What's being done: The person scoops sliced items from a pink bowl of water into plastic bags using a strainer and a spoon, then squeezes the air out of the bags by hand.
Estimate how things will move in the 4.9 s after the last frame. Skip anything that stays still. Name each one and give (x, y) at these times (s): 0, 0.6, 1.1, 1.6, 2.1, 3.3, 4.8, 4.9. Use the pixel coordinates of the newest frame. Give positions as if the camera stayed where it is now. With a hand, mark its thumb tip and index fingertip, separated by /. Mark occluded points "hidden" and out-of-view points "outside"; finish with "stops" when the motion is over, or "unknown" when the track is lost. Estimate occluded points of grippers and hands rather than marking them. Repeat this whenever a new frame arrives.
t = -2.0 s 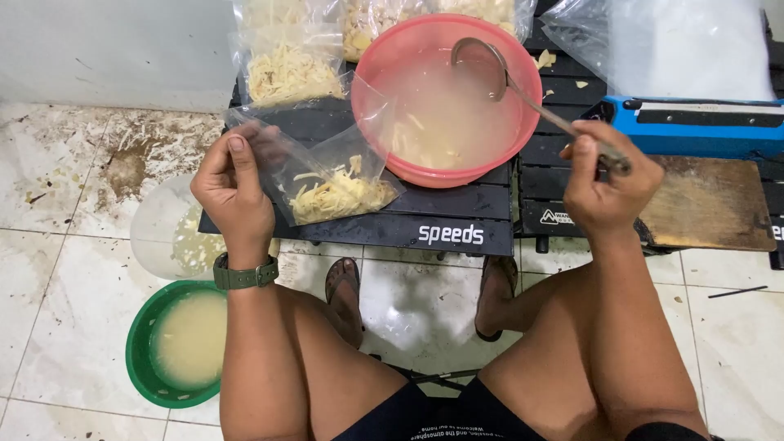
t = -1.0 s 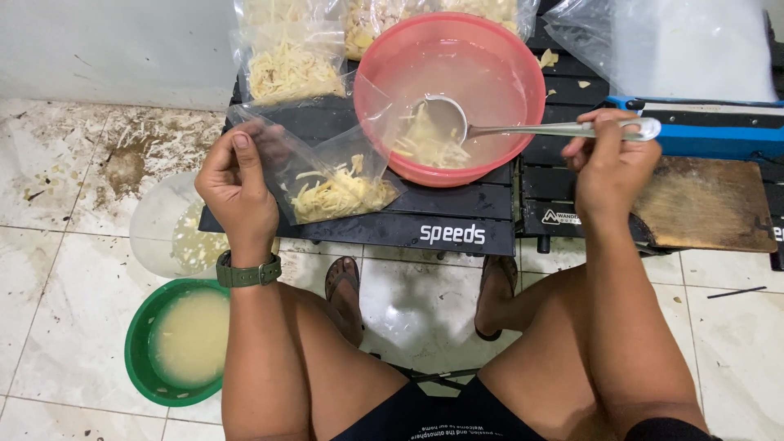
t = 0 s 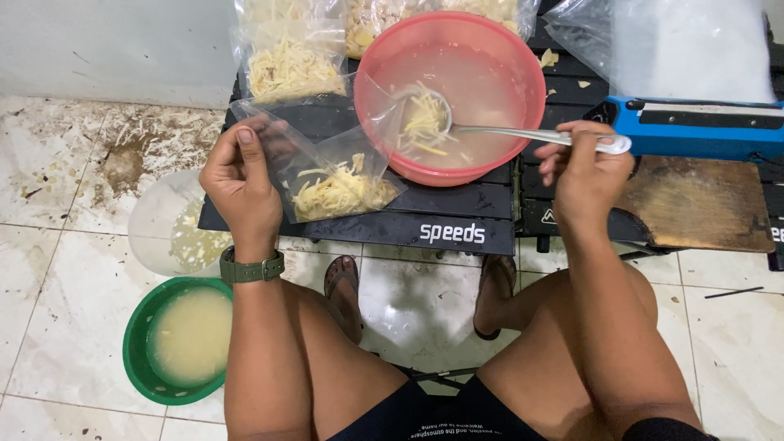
long-handled metal strainer: (475, 129) (530, 106) (481, 132) (495, 115) (486, 105) (512, 106) (472, 122) (482, 117)
right hand: (579, 129)/(563, 130) (633, 88)/(609, 98) (586, 104)/(569, 110) (603, 100)/(578, 111) (588, 100)/(566, 106) (631, 82)/(610, 93) (589, 109)/(567, 111) (600, 105)/(577, 111)

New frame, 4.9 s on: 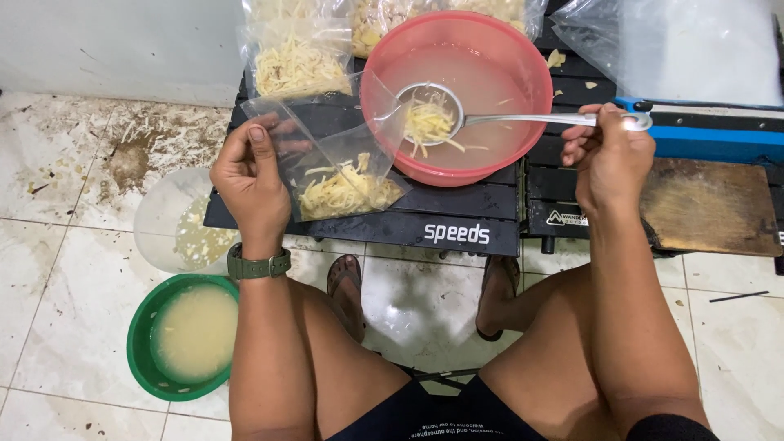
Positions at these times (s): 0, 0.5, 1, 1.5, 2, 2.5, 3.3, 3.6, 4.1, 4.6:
long-handled metal strainer: (488, 118) (485, 128) (494, 116) (494, 114) (489, 122) (484, 111) (478, 117) (480, 117) (495, 106) (514, 88)
right hand: (607, 106)/(584, 112) (590, 121)/(573, 122) (607, 114)/(590, 115) (603, 114)/(585, 114) (603, 118)/(585, 117) (595, 116)/(576, 112) (587, 117)/(570, 115) (593, 118)/(573, 116) (606, 114)/(588, 114) (626, 122)/(604, 117)

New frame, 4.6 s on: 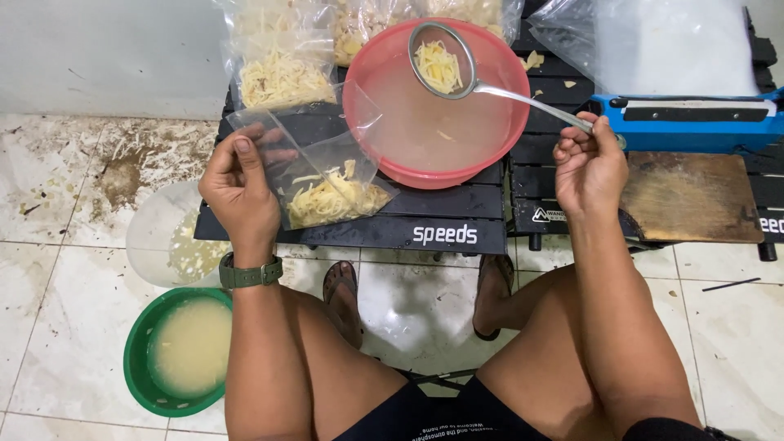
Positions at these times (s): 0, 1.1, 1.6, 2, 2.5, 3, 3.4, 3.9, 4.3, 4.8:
long-handled metal strainer: (494, 91) (506, 71) (486, 88) (488, 83) (489, 88) (488, 89) (495, 75) (488, 89) (487, 92) (497, 84)
right hand: (603, 119)/(582, 116) (619, 107)/(596, 104) (589, 120)/(567, 117) (596, 114)/(574, 111) (597, 117)/(573, 112) (596, 117)/(573, 112) (608, 110)/(584, 105) (597, 114)/(574, 110) (597, 116)/(575, 110) (614, 113)/(589, 108)

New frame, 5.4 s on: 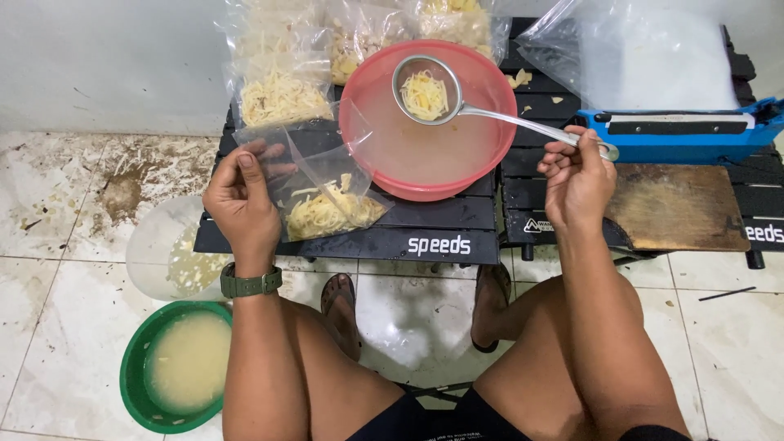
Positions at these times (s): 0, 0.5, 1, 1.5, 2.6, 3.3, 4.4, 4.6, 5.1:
long-handled metal strainer: (483, 113) (483, 118) (485, 111) (492, 103) (479, 111) (486, 111) (416, 121) (413, 133) (369, 194)
right hand: (592, 133)/(570, 128) (591, 136)/(569, 133) (590, 136)/(569, 132) (600, 136)/(579, 130) (584, 135)/(562, 130) (594, 134)/(574, 129) (570, 129)/(542, 121) (562, 141)/(537, 133) (461, 221)/(444, 210)

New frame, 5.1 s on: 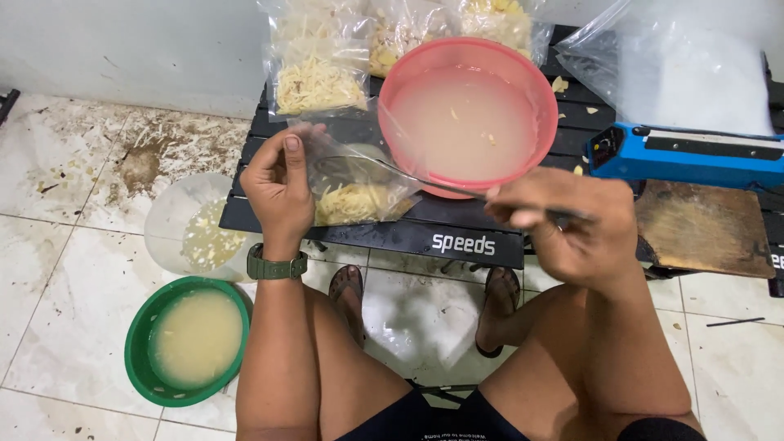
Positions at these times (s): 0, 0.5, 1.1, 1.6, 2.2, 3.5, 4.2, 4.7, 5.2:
long-handled metal strainer: (423, 179) (434, 177) (433, 169) (437, 164) (437, 160) (555, 119) (508, 134) stops
right hand: (518, 213)/(496, 201) (541, 218)/(520, 203) (550, 204)/(529, 193) (564, 199)/(540, 191) (554, 205)/(535, 194) (675, 143)/(646, 139) (611, 149)/(595, 144) (614, 138)/(597, 140) (617, 136)/(597, 139)

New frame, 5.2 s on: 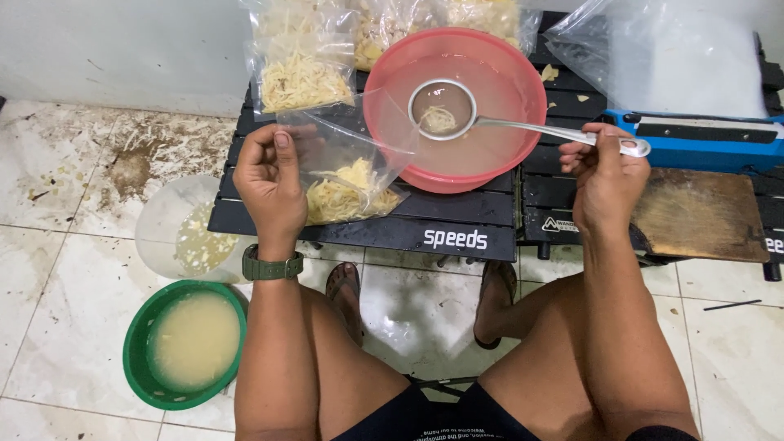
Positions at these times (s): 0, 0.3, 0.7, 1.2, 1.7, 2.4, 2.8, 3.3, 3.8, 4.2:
long-handled metal strainer: (496, 121) (489, 127) (509, 118) (511, 110) (511, 102) (512, 113) (517, 108) (518, 106) (507, 102) (519, 79)
left hand: (284, 135)/(295, 134) (284, 136)/(295, 134) (285, 135)/(296, 134) (285, 135)/(295, 133) (292, 135)/(262, 101) (334, 133)/(347, 128) (325, 135)/(344, 142) (320, 137)/(336, 143) stops
right hand: (606, 125)/(587, 128) (598, 132)/(582, 132) (625, 129)/(601, 132) (624, 131)/(603, 130) (626, 136)/(601, 127) (626, 140)/(604, 131) (632, 140)/(609, 130) (633, 140)/(610, 130) (613, 142)/(592, 133) (637, 137)/(617, 125)

